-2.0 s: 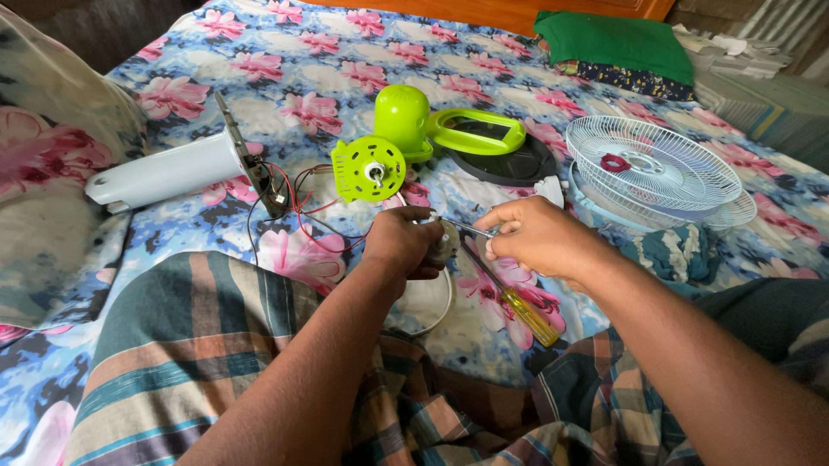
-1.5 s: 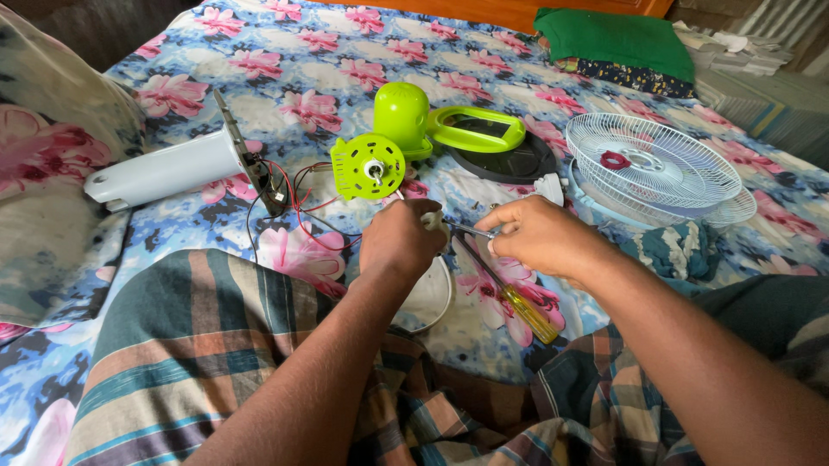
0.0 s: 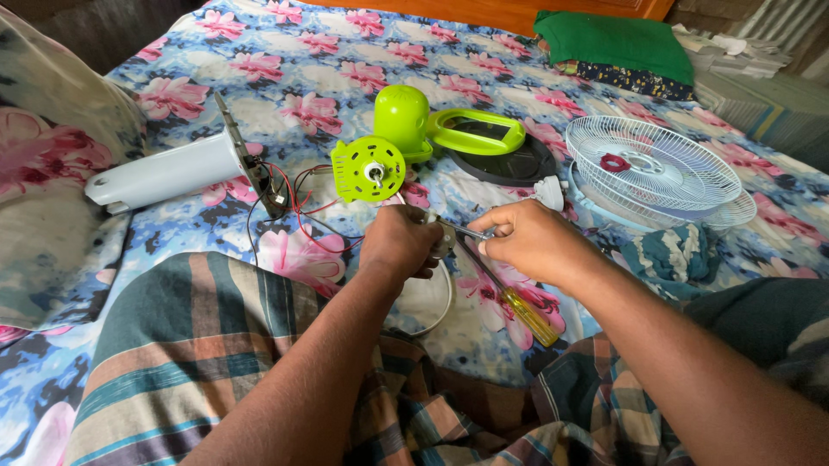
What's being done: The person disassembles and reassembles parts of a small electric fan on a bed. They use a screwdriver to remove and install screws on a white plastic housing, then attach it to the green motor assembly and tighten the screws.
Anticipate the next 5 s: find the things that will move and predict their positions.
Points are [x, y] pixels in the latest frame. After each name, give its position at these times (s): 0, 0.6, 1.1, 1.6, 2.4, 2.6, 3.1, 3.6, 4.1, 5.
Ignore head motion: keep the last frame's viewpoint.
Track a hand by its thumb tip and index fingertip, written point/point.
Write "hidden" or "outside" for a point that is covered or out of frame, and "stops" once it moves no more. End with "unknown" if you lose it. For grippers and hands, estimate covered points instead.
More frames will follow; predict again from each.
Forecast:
white plastic gear housing: [439, 237] [439, 241] [436, 230] [427, 211] [414, 167] [416, 165] [414, 163] [408, 159] [407, 160] [414, 161]
slim silver screwdriver: [482, 236] [484, 231] [485, 232] [474, 225] [464, 216] stops
left hand: [438, 231]/[427, 224] [441, 227]/[429, 219] [439, 232]/[423, 204] [445, 219]/[415, 179] [427, 189]/[405, 153] [429, 191]/[408, 152] [427, 190]/[406, 150] [424, 189]/[402, 147] [424, 190]/[403, 147] [427, 190]/[408, 150]
right hand: [482, 249]/[472, 227] [487, 245]/[474, 225] [484, 244]/[473, 225] [479, 237]/[471, 224] [455, 228]/[459, 217] [469, 214]/[460, 227] [471, 206]/[468, 225] [457, 222]/[465, 221] [467, 212]/[455, 232] [445, 228]/[456, 213]

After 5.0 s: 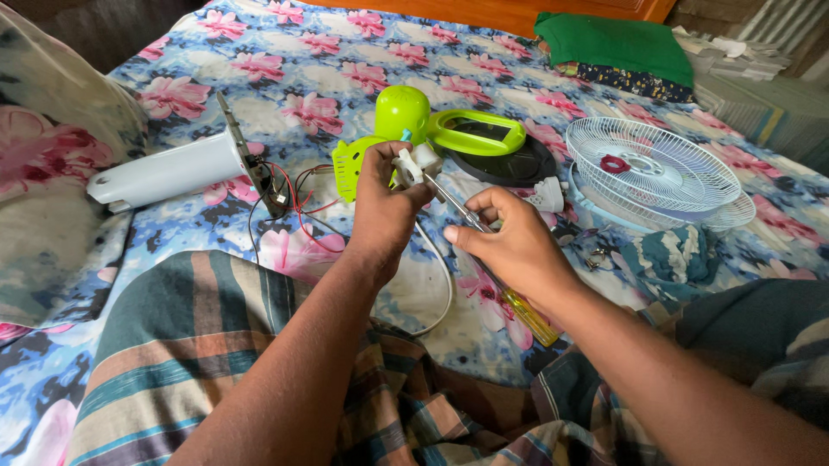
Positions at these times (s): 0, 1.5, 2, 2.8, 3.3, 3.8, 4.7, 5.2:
white plastic gear housing: [417, 163] [423, 163] [412, 191] hidden hidden hidden hidden [397, 275]
slim silver screwdriver: [471, 217] [455, 207] [479, 240] [703, 196] [497, 179] [511, 179] [454, 233] [450, 214]
teal and white cloth: [672, 256] [672, 256] [672, 256] [661, 242] [421, 173] [460, 194] [430, 217] [347, 171]
left hand: [430, 192]/[411, 152] [432, 191]/[413, 150] [419, 214]/[410, 180] [442, 278]/[411, 232] [440, 168]/[449, 157] [455, 179]/[476, 183] [406, 188]/[416, 191] [318, 156]/[347, 145]
right hand: [448, 229]/[459, 214] [450, 208]/[455, 210] [450, 222]/[471, 249] [702, 166]/[717, 157] [470, 196]/[477, 187] [488, 187]/[481, 187] [450, 239]/[434, 213] [444, 233]/[436, 203]

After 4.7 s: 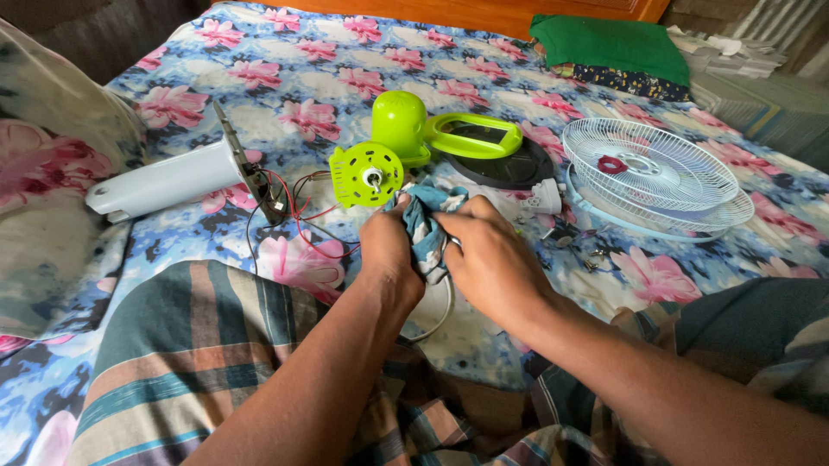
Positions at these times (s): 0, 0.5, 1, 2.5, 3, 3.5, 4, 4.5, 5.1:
slim silver screwdriver: [453, 239] [448, 221] [462, 256] [445, 248] [459, 259] [477, 247] [472, 229] [470, 235] [601, 226]
teal and white cloth: [429, 224] [345, 180] [416, 197] [402, 225] [452, 296] [453, 273] [452, 253] [473, 230] [701, 229]
left hand: [405, 195]/[415, 198] [316, 164]/[345, 152] [398, 168]/[415, 165] [426, 220]/[406, 226] [458, 242]/[465, 261] [450, 234]/[458, 253] [424, 217]/[443, 227] [444, 211]/[477, 216] [388, 194]/[394, 192]
right hand: [449, 246]/[433, 220] [443, 240]/[434, 210] [444, 228]/[453, 240] [450, 274]/[441, 267] [459, 282]/[463, 281] [457, 267]/[463, 280] [454, 242]/[455, 235] [457, 246]/[457, 221] [675, 204]/[692, 199]

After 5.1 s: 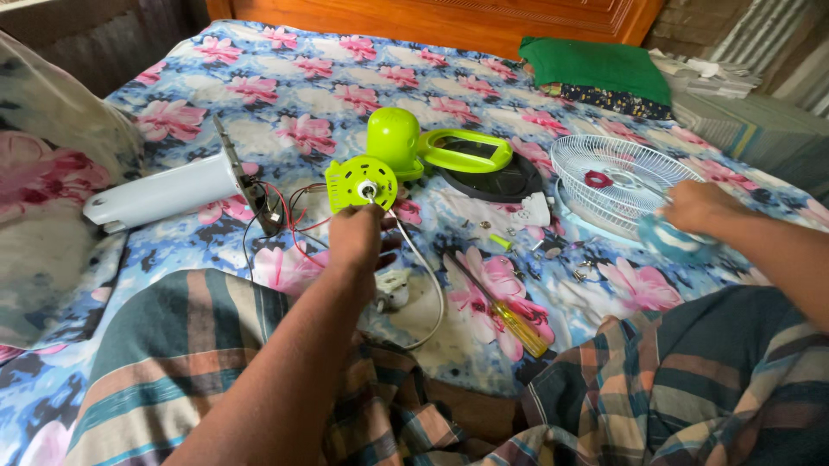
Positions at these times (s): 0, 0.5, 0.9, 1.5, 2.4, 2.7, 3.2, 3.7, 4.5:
white plastic gear housing: [391, 289] [391, 289] [400, 252] [407, 222] [413, 216] [412, 212] [413, 201] stops
slim silver screwdriver: [584, 236] [657, 230] [528, 201] [482, 222] [481, 222] [485, 222] [486, 221] [483, 212] [481, 228]
teal and white cloth: [676, 238] [687, 280] stops
left hand: [376, 208]/[382, 207] [408, 272]/[377, 253] [408, 241]/[408, 242] [390, 195]/[417, 203] [405, 198]/[416, 202] [408, 194]/[403, 197] [419, 209]/[419, 175] [437, 215]/[416, 170] [443, 228]/[418, 171]
right hand: [656, 213]/[672, 208] [617, 212]/[630, 219] [530, 214]/[519, 202] [491, 236]/[474, 212] [486, 237]/[475, 214] [486, 234]/[473, 210] [489, 232]/[473, 210] [490, 220]/[473, 207] [480, 243]/[460, 216]

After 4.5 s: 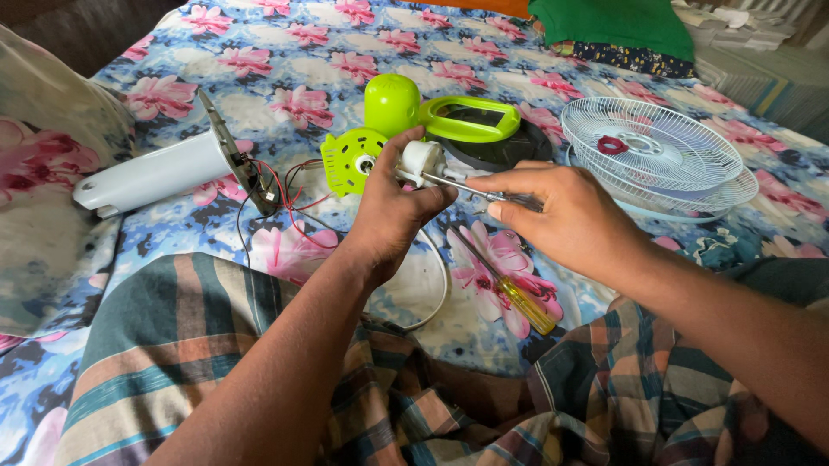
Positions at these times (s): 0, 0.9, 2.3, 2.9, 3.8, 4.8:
white plastic gear housing: [421, 162] [423, 156] [405, 148] [415, 152] [416, 157] [451, 192]
slim silver screwdriver: [492, 195] [492, 193] [498, 199] [503, 201] [506, 222] [508, 327]
left hand: [450, 196]/[423, 134] [455, 193]/[428, 130] [423, 167]/[398, 121] [437, 180]/[412, 122] [437, 186]/[416, 124] [417, 136]/[424, 111]
right hand: [491, 211]/[469, 182] [487, 210]/[469, 184] [502, 214]/[479, 188] [501, 213]/[478, 188] [493, 205]/[497, 224] [489, 242]/[490, 250]

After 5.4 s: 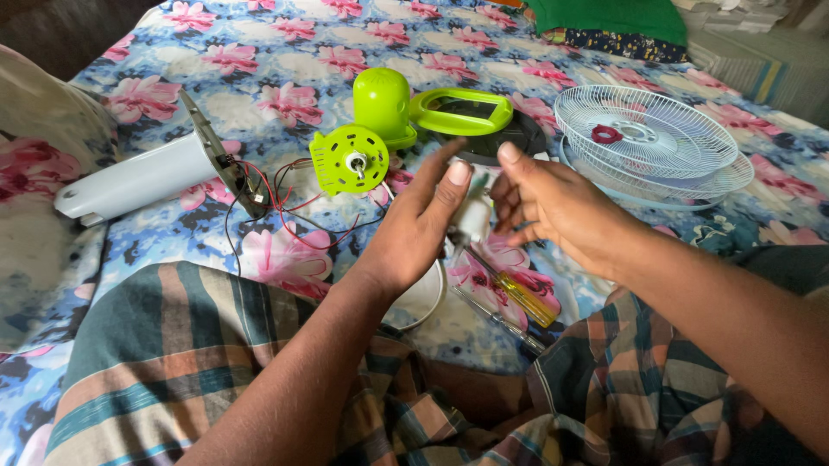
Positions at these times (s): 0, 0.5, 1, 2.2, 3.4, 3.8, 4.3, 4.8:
white plastic gear housing: [471, 217] [466, 254] [461, 257] [470, 214] [456, 205] [448, 215] [391, 216] [390, 214]
yellow-handled screwdriver: [504, 280] [504, 280] [504, 280] [504, 280] [504, 280] [504, 280] [499, 293] [492, 299]
left hand: [460, 169]/[463, 143] [480, 200]/[466, 231] [473, 204]/[454, 236] [436, 170]/[477, 200] [442, 172]/[440, 185] [433, 184]/[441, 194] [360, 192]/[391, 201] [357, 191]/[390, 195]
right hand: [513, 153]/[498, 200] [484, 224]/[501, 245] [486, 232]/[492, 244] [509, 176]/[511, 226] [479, 214]/[480, 245] [472, 249]/[483, 269] [516, 318]/[514, 281] [489, 306]/[494, 289]

